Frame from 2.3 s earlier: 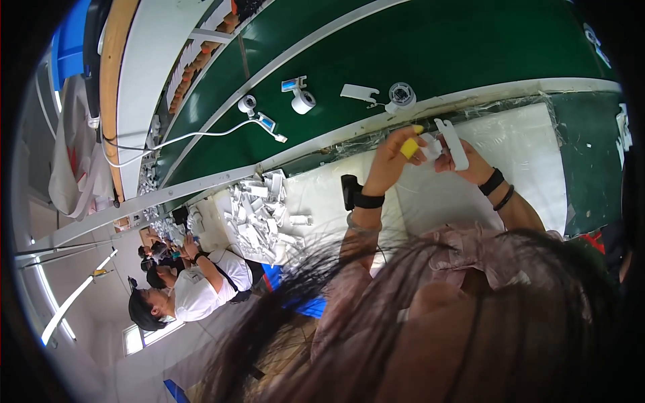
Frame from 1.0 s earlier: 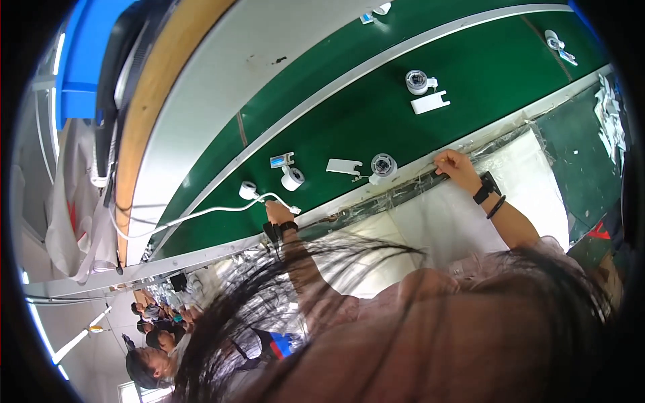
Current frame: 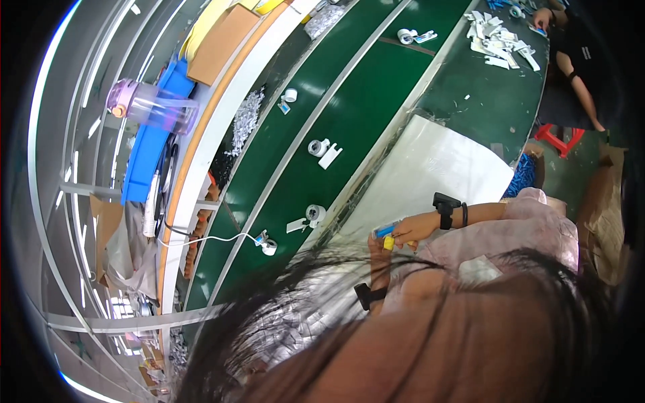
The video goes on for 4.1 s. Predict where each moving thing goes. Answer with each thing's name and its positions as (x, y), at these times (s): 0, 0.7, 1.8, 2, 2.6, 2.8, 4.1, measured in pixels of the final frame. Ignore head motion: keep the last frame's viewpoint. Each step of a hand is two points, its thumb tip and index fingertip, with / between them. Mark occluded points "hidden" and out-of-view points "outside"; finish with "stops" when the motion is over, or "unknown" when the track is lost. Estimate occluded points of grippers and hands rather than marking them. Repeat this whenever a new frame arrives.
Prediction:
white mini fan with open handle: (386, 232) (404, 236) (399, 240) (386, 239) (383, 233) (384, 231) (387, 239)
left hand: (391, 244)/(379, 231) (399, 248)/(399, 239) (388, 235)/(393, 235) (386, 239)/(390, 232) (395, 251)/(388, 232) (399, 252)/(390, 232) (400, 246)/(397, 234)
right hand: (395, 243)/(401, 247) (406, 259)/(413, 256) (409, 222)/(410, 218) (404, 228)/(401, 224) (408, 239)/(404, 236) stops

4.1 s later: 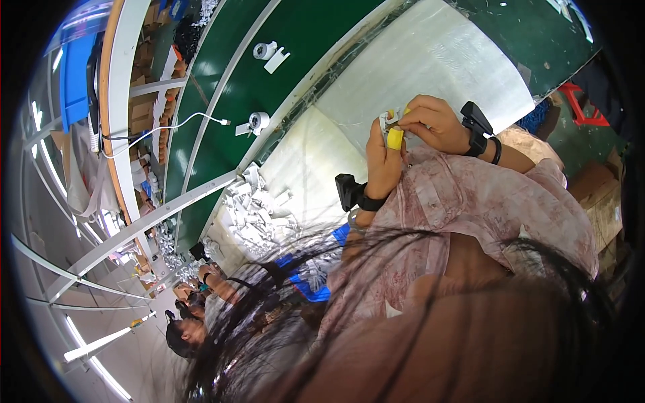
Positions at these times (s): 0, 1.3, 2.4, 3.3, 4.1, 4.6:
white mini fan with open handle: (390, 123) (385, 114) (310, 35) stops
white mini fan with open handle: (253, 124) (253, 124) (253, 124) (287, 107) (395, 82) (404, 99)
left hand: (396, 128)/(395, 114) (390, 125)/(396, 119) (264, 146)/(255, 147) (317, 122)/(300, 119) (376, 122)/(355, 94) (380, 113)/(384, 95)
right hand: (407, 126)/(404, 123) (401, 127)/(401, 122) (371, 77)/(369, 78) (374, 87)/(376, 86) (392, 102)/(391, 102) (404, 127)/(400, 126)

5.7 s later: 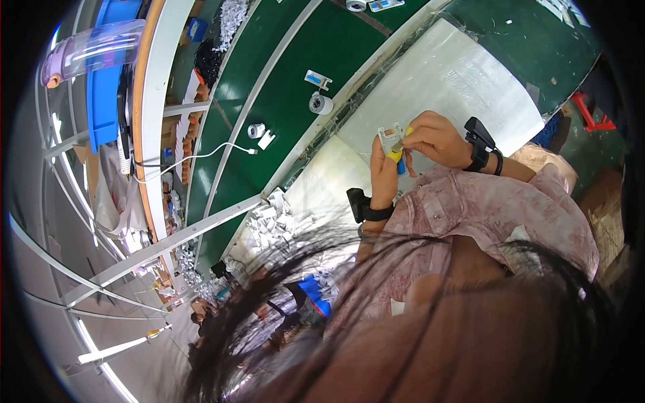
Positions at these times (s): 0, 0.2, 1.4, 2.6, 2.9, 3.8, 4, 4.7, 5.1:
white mini fan with open handle: (393, 145) (394, 144) (396, 138) (345, 104) (288, 66) stops
white mini fan with open handle: (371, 5) (371, 5) (371, 5) (371, 5) (371, 5) (339, 51) (348, 72) (356, 112) (386, 129)
left hand: (396, 147)/(396, 131) (398, 150)/(396, 129) (399, 145)/(400, 130) (325, 104)/(342, 102) (339, 102)/(347, 97) (369, 104)/(373, 99) (375, 106)/(377, 100) (369, 127)/(380, 119) (367, 131)/(385, 118)
right hand: (413, 143)/(409, 140) (413, 144)/(410, 142) (412, 143)/(409, 137) (413, 131)/(404, 117) (409, 91)/(401, 79) (380, 87)/(377, 67) (392, 117)/(386, 99) (412, 140)/(411, 141) (417, 137)/(418, 133)

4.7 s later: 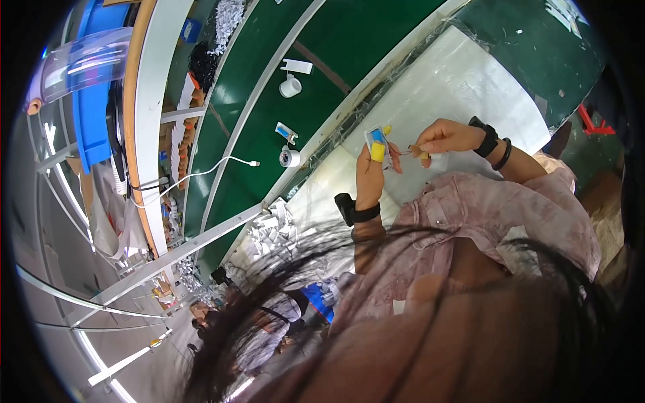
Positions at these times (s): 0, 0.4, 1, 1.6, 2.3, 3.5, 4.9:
white mini fan with open handle: (388, 147) (418, 168) (428, 176) (416, 170) (419, 163) (425, 162) (426, 158)
left hand: (382, 144)/(391, 133) (381, 149)/(398, 135) (422, 175)/(425, 152) (398, 142)/(410, 136) (407, 157)/(407, 136) (412, 162)/(415, 139) (423, 156)/(424, 143)
right hand: (425, 157)/(423, 157) (430, 154)/(431, 150) (439, 179)/(439, 172) (432, 142)/(431, 136) (428, 153)/(428, 148) (430, 157)/(430, 153) (434, 160)/(432, 154)

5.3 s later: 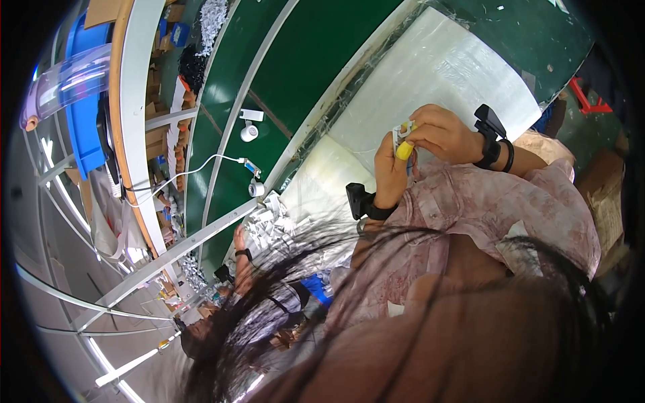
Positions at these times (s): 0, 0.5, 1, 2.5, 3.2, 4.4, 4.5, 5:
white mini fan with open handle: (402, 138) (411, 137) (404, 130) (293, 185) stops
white mini fan with open handle: hidden hidden hidden (337, 22) (401, 112) (419, 139) stops
left hand: (407, 141)/(410, 127) (415, 145)/(421, 147) (406, 137)/(413, 141) (351, 110)/(355, 103) (382, 118)/(387, 94) (450, 152)/(456, 134) (453, 149)/(457, 133) (457, 149)/(458, 146)
right hand: (419, 143)/(414, 136) (424, 147)/(423, 142) (417, 139)/(413, 130) (361, 42)/(363, 30) (433, 138)/(431, 128) (466, 140)/(452, 128) (473, 135)/(456, 126) (484, 130)/(463, 121)

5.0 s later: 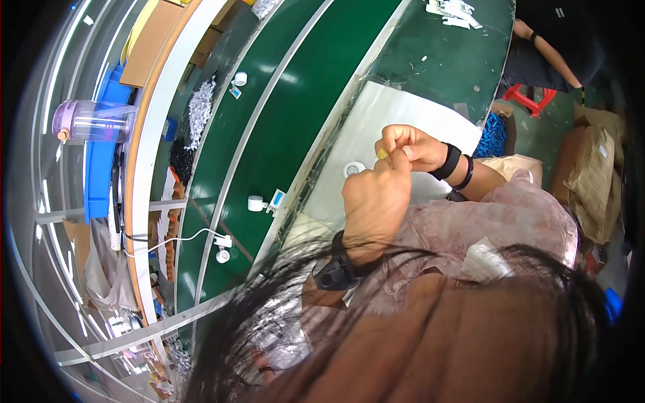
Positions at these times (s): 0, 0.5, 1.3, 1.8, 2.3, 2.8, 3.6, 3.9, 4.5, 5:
white mini fan with open handle: (355, 170) (355, 170) (355, 170) (355, 170) (355, 170) (355, 170) (355, 170) (355, 170) (348, 192) (355, 196)
left hand: (394, 173)/(393, 169) (406, 181)/(407, 171) (407, 192)/(407, 179) (406, 199)/(407, 188) (405, 195)/(403, 186) (402, 195)/(399, 186) (387, 200)/(392, 190) (357, 217)/(358, 208) (369, 209)/(376, 208) (370, 203)/(365, 193)
right hand: (408, 148)/(393, 151) (421, 165)/(408, 161) (401, 183)/(382, 184) (401, 192)/(387, 188) (398, 191)/(384, 186) (391, 186)/(377, 184) (381, 183)/(378, 193) (379, 185)/(375, 185) (382, 203)/(376, 197) (386, 212)/(384, 202)

